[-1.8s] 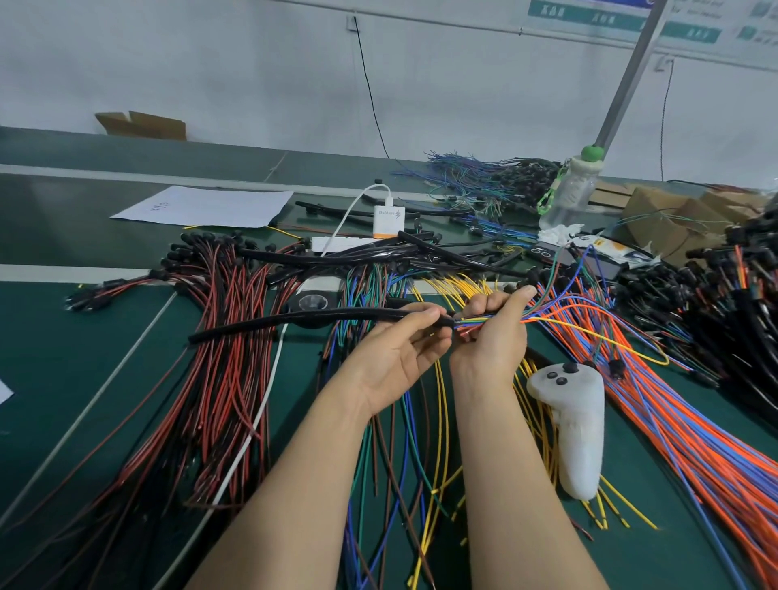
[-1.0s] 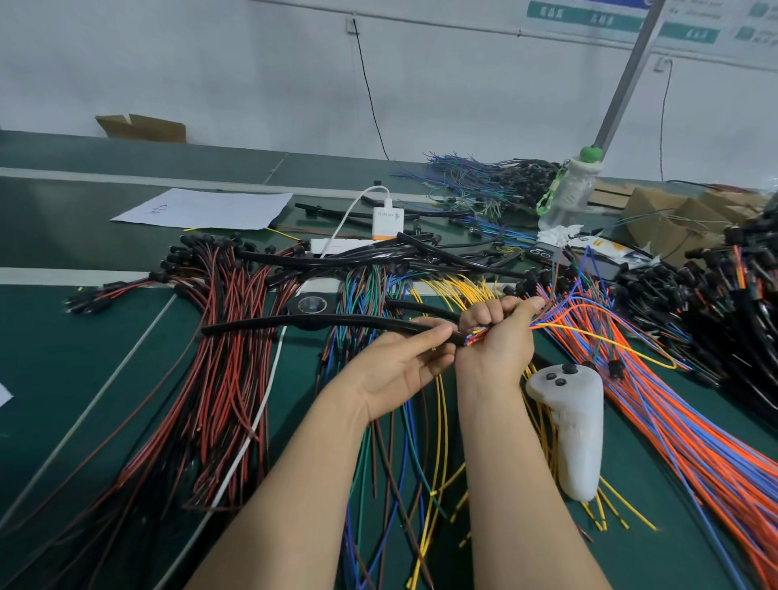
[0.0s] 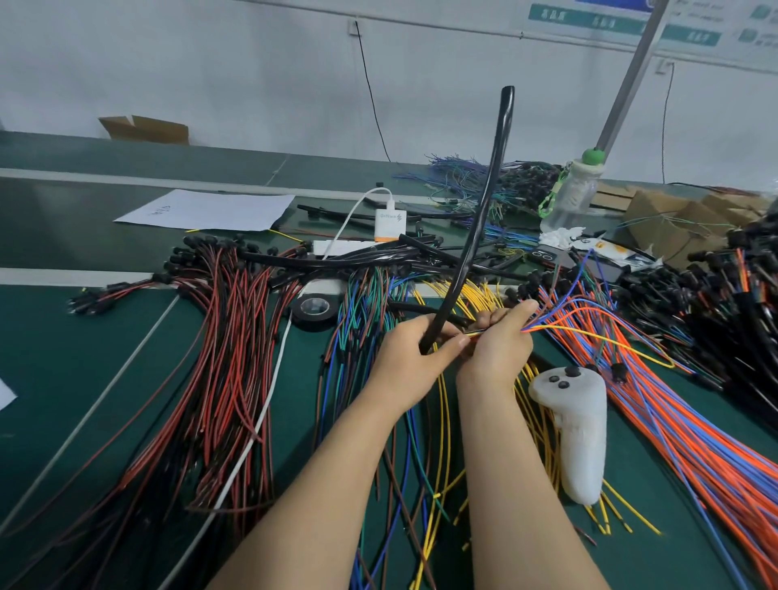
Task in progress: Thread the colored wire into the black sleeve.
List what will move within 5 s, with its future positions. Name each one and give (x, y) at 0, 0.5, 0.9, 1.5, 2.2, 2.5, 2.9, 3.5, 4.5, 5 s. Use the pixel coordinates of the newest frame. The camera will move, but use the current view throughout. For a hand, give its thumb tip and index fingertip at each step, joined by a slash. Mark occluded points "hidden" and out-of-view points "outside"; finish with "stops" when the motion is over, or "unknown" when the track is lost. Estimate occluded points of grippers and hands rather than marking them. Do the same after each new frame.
black sleeve tube: (479, 225) (382, 244) (381, 267) (380, 243) (337, 278) (341, 274) (344, 273) (338, 273) (290, 292) (292, 294)
bundle of orange, blue and yellow wires: (553, 316) (532, 308) (533, 309) (534, 309) (514, 305) (516, 305) (517, 312) (515, 313) (524, 313) (526, 314)
left hand: (463, 337)/(463, 336) (430, 309)/(432, 316) (428, 307)/(439, 306) (432, 308)/(436, 315) (389, 291)/(398, 292) (388, 286)/(406, 281) (390, 286)/(408, 281) (388, 285)/(404, 286) (356, 278)/(375, 280) (383, 282)/(383, 285)
right hand: (530, 298)/(493, 319) (489, 277)/(459, 305) (489, 279)/(460, 303) (485, 283)/(452, 311) (417, 296)/(417, 289) (425, 289)/(420, 287) (422, 292)/(415, 292) (420, 295)/(410, 296) (432, 291)/(426, 290) (433, 288)/(428, 290)

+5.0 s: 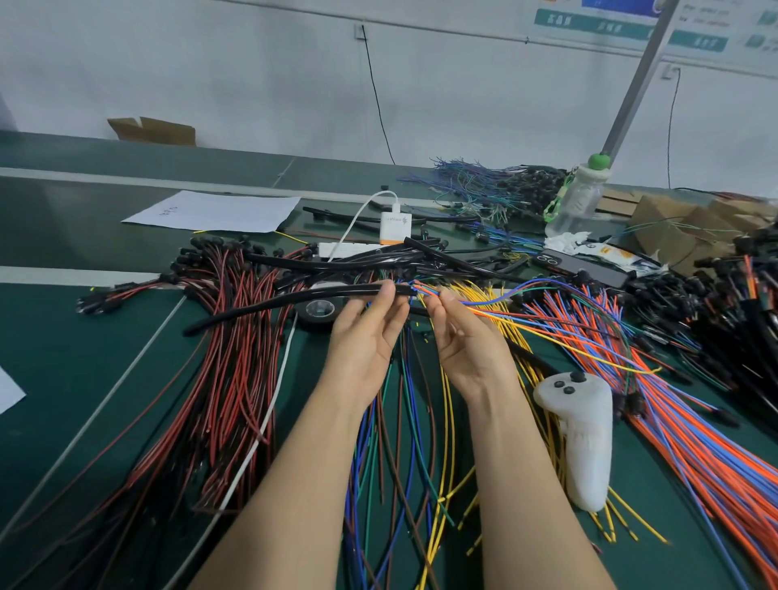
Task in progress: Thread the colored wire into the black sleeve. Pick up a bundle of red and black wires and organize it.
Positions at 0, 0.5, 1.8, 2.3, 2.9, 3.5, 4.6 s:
black sleeve tube: (298, 296) (291, 299) (281, 305) (263, 307) (263, 295) (268, 306) (288, 310)
left hand: (389, 285)/(389, 288) (388, 285)/(384, 288) (390, 288)/(391, 282) (388, 287)/(387, 282) (386, 287)/(384, 289) (395, 293)/(392, 287) (400, 294)/(408, 302)
right hand: (439, 292)/(434, 293) (438, 291)/(435, 291) (431, 295)/(424, 291) (429, 297)/(420, 298) (425, 303)/(430, 324) (427, 301)/(420, 307) (431, 298)/(424, 302)

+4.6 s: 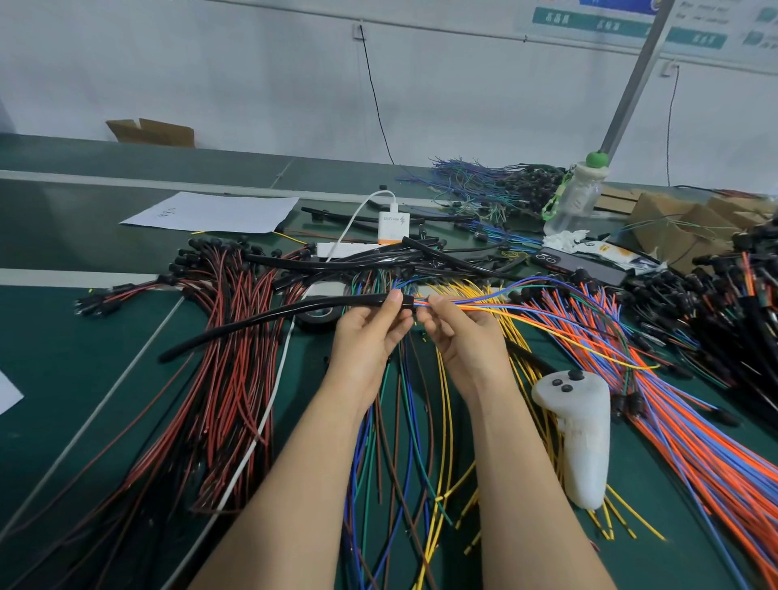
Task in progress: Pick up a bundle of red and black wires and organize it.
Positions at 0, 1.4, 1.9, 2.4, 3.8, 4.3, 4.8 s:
black sleeve tube: (286, 310) (292, 315) (240, 317) (274, 319) (287, 314) (287, 313) (285, 305)
bundle of orange, blue and yellow wires: (520, 310) (484, 307) (427, 300) (423, 301) (305, 309) (303, 310) (299, 302)
left hand: (397, 293)/(405, 302) (418, 304)/(425, 303) (366, 285)/(369, 298) (384, 289)/(386, 285) (396, 288)/(413, 289) (398, 290)/(422, 293) (407, 293)/(424, 312)
right hand: (429, 297)/(422, 301) (469, 288)/(453, 294) (486, 284)/(469, 290) (504, 290)/(490, 296) (476, 282)/(440, 283) (469, 289)/(450, 285) (470, 298)/(440, 290)

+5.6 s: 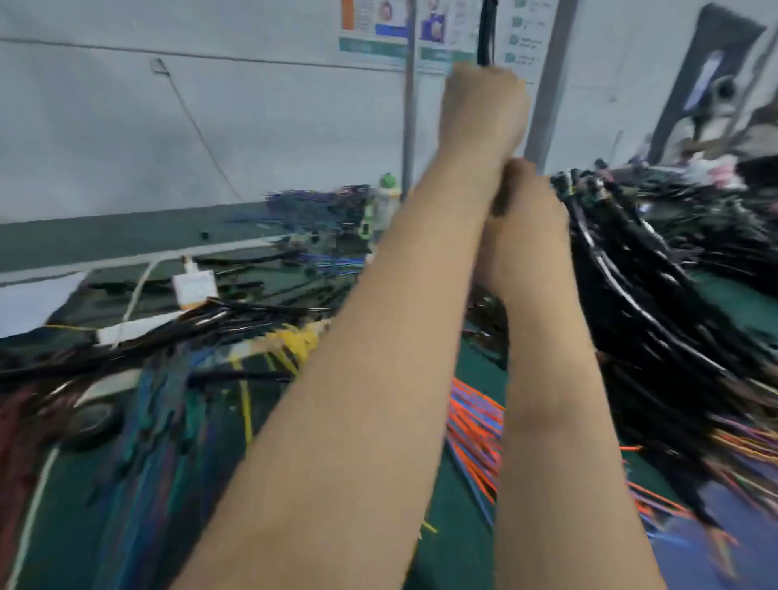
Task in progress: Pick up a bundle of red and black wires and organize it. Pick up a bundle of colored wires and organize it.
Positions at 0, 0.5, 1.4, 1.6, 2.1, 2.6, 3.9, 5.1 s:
black sleeve tube: (489, 55) (544, 293) hidden hidden hidden hidden hidden hidden
bundle of orange, blue and yellow wires: (489, 55) (541, 285) hidden hidden hidden hidden hidden hidden
bundle of red, blue, green and yellow wires: hidden hidden hidden hidden outside outside (108, 514) (185, 476)
left hand: (478, 100)/(488, 106) (550, 304)/(566, 321) outside outside outside outside (88, 366)/(102, 377) (196, 413)/(195, 412)
right hand: (480, 189)/(478, 178) (572, 328)/(570, 307) outside/(7, 464) outside outside/(9, 439) outside (149, 428)/(186, 436) (191, 385)/(201, 399)

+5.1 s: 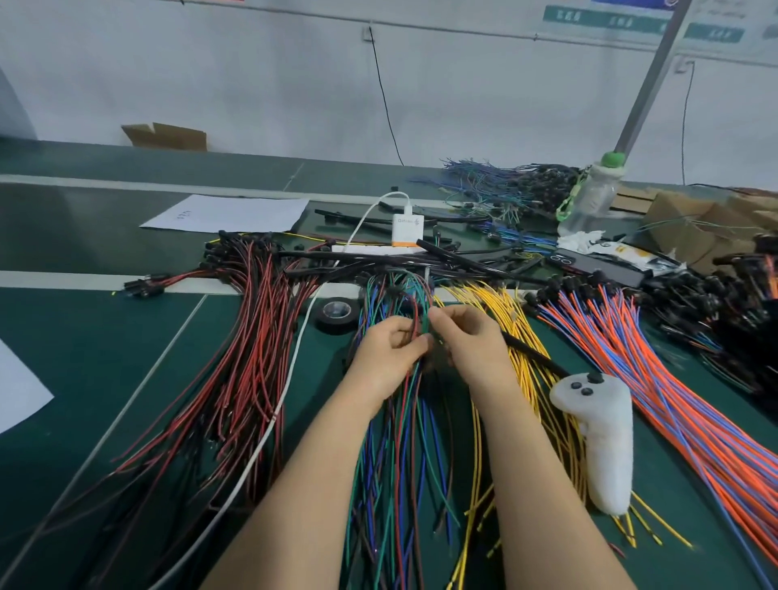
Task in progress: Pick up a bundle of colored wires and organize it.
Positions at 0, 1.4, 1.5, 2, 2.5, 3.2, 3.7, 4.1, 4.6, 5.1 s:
bundle of red, blue, green and yellow wires: (410, 383) (404, 390) (402, 389) (403, 395) (395, 393) (397, 393) (379, 389) (393, 400) stops
left hand: (426, 334)/(430, 332) (427, 333)/(436, 343) (425, 332)/(433, 344) (434, 334)/(439, 341) (420, 327)/(432, 344) (426, 328)/(439, 335) (392, 306)/(398, 320) (409, 322)/(423, 326) (409, 327)/(424, 334) (408, 327)/(425, 334)
right hand: (432, 308)/(433, 323) (435, 323)/(436, 328) (439, 320)/(440, 323) (438, 308)/(437, 320) (438, 315)/(441, 322) (439, 315)/(435, 329) (475, 323)/(473, 325) (467, 360)/(470, 354) (470, 353)/(472, 355) (471, 358)/(484, 346)

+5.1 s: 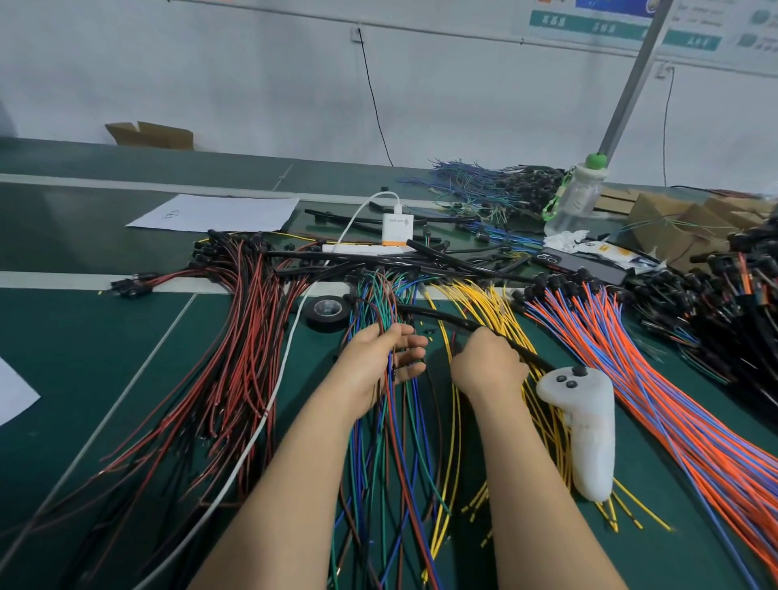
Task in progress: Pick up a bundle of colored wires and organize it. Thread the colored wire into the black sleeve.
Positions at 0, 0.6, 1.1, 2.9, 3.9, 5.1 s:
bundle of red, blue, green and yellow wires: (390, 395) (390, 393) (393, 396) (332, 286) (412, 285) (545, 333)
left hand: (399, 324)/(415, 331) (398, 325)/(414, 332) (404, 331)/(417, 331) (357, 127)/(359, 132) (372, 140)/(400, 157) (538, 247)/(561, 253)
right hand: (460, 354)/(473, 342) (482, 357)/(487, 348) (408, 338)/(402, 334) (382, 300)/(384, 302) (517, 277)/(514, 281) (560, 281)/(544, 263)

